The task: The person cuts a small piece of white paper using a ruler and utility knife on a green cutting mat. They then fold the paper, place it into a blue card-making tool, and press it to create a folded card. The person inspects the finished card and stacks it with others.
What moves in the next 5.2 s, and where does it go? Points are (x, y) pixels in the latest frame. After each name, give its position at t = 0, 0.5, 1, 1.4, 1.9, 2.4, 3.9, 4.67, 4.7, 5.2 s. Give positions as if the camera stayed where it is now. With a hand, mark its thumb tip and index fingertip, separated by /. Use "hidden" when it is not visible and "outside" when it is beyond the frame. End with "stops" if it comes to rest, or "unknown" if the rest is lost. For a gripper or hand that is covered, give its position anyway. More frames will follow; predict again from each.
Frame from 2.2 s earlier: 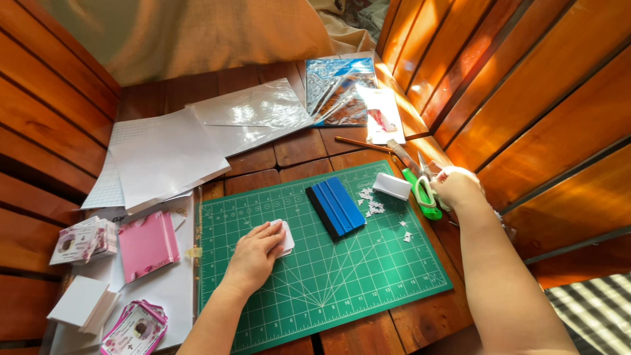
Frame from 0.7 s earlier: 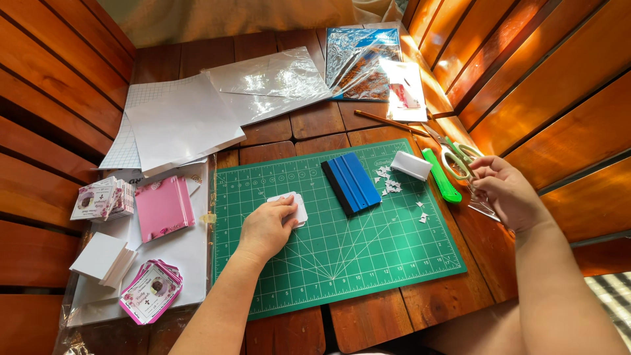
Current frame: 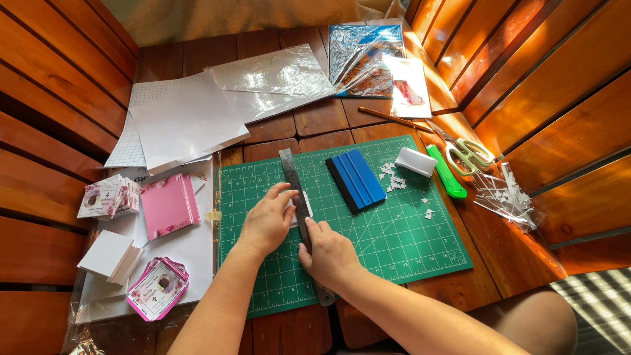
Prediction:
green utility knife: (446, 173) (446, 173) (446, 173) (446, 173) (446, 173) (443, 164) (334, 225) (321, 224) stops
left hand: (290, 206)/(293, 195) (298, 218)/(299, 197) (300, 218)/(299, 197) stops
right hand: (304, 247)/(308, 219) (300, 246)/(306, 219) (299, 246)/(305, 220) (300, 246)/(305, 220) (299, 247)/(306, 221) (432, 148)/(439, 138) (317, 251)/(329, 232) (308, 262)/(322, 235) stops

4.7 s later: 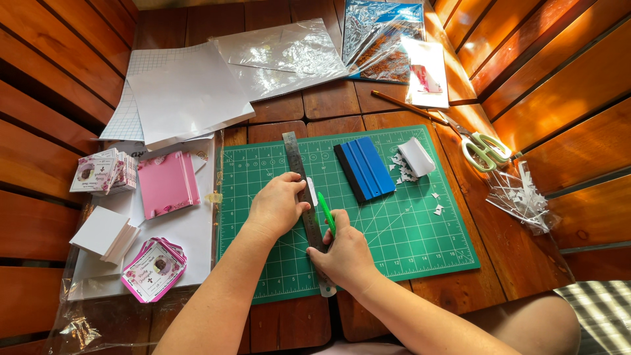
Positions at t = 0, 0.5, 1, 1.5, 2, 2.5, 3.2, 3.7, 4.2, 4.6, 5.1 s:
green utility knife: (327, 215) (328, 215) (329, 215) (342, 210) (343, 217) (342, 207) (314, 201) (311, 202) (312, 207) (314, 214) (318, 222)
right hand: (312, 253)/(328, 226) (313, 253)/(328, 226) (313, 253)/(328, 226) (342, 221)/(334, 208) (342, 249)/(345, 197) (343, 220)/(343, 192) (325, 220)/(319, 188) (323, 222)/(316, 191) (326, 230)/(318, 198) (328, 236)/(320, 203) (330, 244)/(321, 210)

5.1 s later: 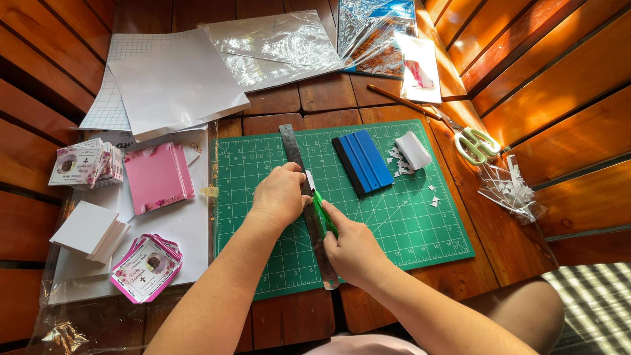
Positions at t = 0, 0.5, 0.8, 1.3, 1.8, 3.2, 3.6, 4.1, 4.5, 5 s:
green utility knife: (325, 215) (326, 220) (327, 222) (327, 201) (320, 199) (328, 219) (335, 207) (321, 199) (322, 205) (326, 218)
right hand: (333, 238)/(323, 203) (334, 242)/(324, 208) (335, 244)/(326, 212) (336, 224)/(328, 192) (332, 224)/(324, 191) (337, 243)/(326, 210) (343, 232)/(333, 199) (331, 222)/(323, 191) (332, 226)/(322, 195) (337, 240)/(325, 209)

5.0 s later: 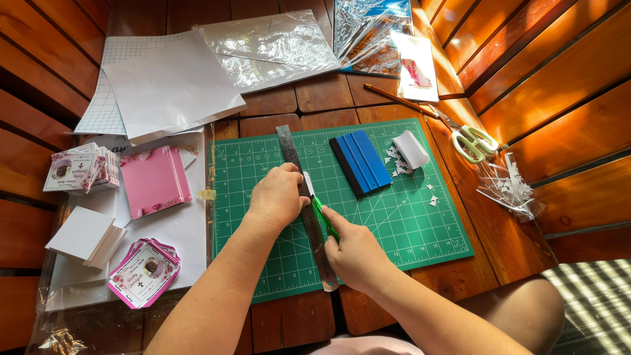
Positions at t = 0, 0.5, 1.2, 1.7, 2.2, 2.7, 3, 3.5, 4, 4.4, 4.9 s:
green utility knife: (324, 219) (333, 200) (317, 198) (318, 199) (321, 211) (325, 221) (333, 223) (319, 197) (319, 202) (325, 217) (349, 201)
right hand: (335, 242)/(323, 210) (342, 225)/(330, 196) (329, 220)/(319, 190) (328, 221)/(318, 191) (331, 231)/(320, 201) (335, 241)/(323, 211) (342, 242)/(330, 214) (329, 219)/(319, 188) (330, 224)/(319, 194) (335, 239)/(323, 207) (355, 228)/(343, 192)

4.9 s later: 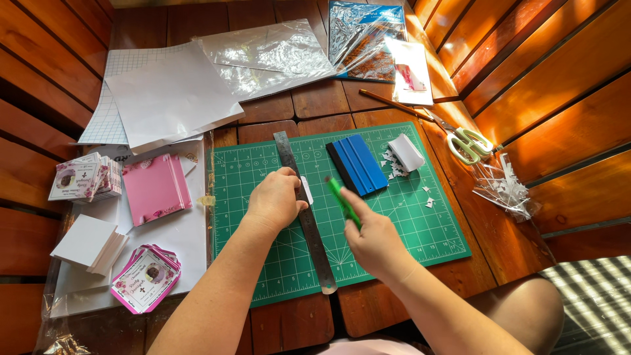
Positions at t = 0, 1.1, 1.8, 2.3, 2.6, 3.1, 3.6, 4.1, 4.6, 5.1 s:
green utility knife: (344, 203) (326, 221) (344, 192) (348, 194) (348, 194) (348, 194) (348, 194) (348, 194) (355, 196) (478, 148)
thin white paper strip: hidden hidden hidden hidden (310, 197) (310, 195) (315, 185) (442, 140) (434, 144) (434, 144)
right hand: (351, 230)/(339, 195) (339, 242)/(331, 213) (358, 221)/(348, 189) (312, 210)/(312, 200) (312, 205)/(313, 195) (310, 200)/(313, 198) (321, 183)/(326, 184) (445, 152)/(446, 150) (350, 209)/(360, 194) (471, 146)/(460, 152)

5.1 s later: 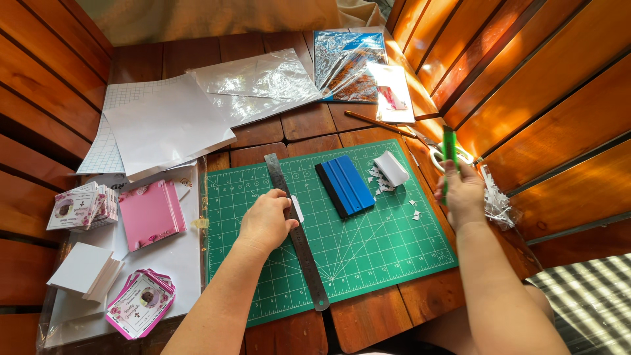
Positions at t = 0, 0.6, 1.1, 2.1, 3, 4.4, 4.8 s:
small stack of white paper cards: (294, 209) (294, 209) (295, 209) (281, 211) (285, 214) (306, 234) (312, 217)
metal ruler: (296, 230) (297, 230) (298, 230) (293, 228) (427, 174) stops
green utility knife: (450, 163) (464, 172) (475, 185) stops
left hand: (296, 225)/(290, 209) (296, 227)/(290, 209) (296, 225)/(291, 206) (283, 226)/(277, 199) (288, 230)/(278, 200) (307, 233)/(298, 220) (299, 214)/(300, 212)
right hand: (448, 161)/(439, 166) (464, 175)/(475, 154) (412, 153)/(411, 153) (303, 257)/(306, 229) (380, 190)/(385, 178) (316, 229)/(318, 198) (330, 212)/(335, 198)

